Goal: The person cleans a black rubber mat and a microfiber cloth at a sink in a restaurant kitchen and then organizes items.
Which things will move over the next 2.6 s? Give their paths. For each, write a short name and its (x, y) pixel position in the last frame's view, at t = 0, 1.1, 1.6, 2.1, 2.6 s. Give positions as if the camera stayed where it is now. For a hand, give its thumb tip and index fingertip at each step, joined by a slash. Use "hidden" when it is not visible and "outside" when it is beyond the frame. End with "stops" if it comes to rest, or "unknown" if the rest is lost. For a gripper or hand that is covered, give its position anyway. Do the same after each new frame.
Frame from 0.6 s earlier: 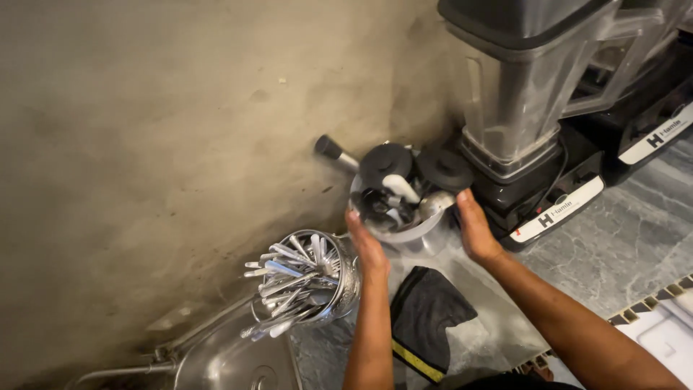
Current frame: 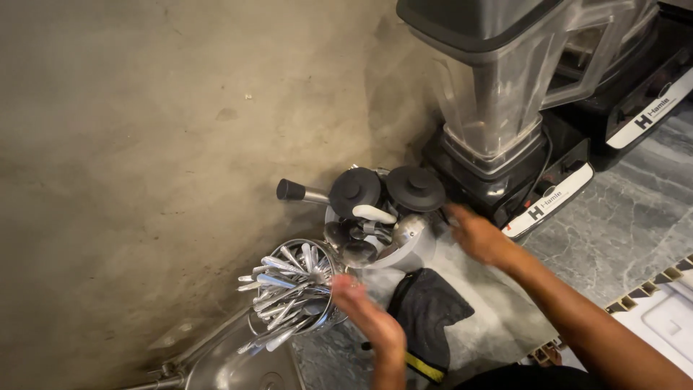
clear plastic tub of bar utensils: (379, 221) (379, 221) (375, 196) (368, 196) (342, 211)
metal cutlery holder full of cutlery: (300, 290) (300, 290) (300, 290) (269, 295) (268, 299)
left hand: (358, 289)/(346, 274) (449, 326)/(432, 296) (315, 316)/(309, 313) (257, 331)/(248, 323) (250, 338)/(243, 334)
right hand: (449, 229)/(444, 204) (449, 241)/(442, 218) (434, 185)/(422, 189) (426, 185)/(413, 190) (396, 203)/(381, 201)

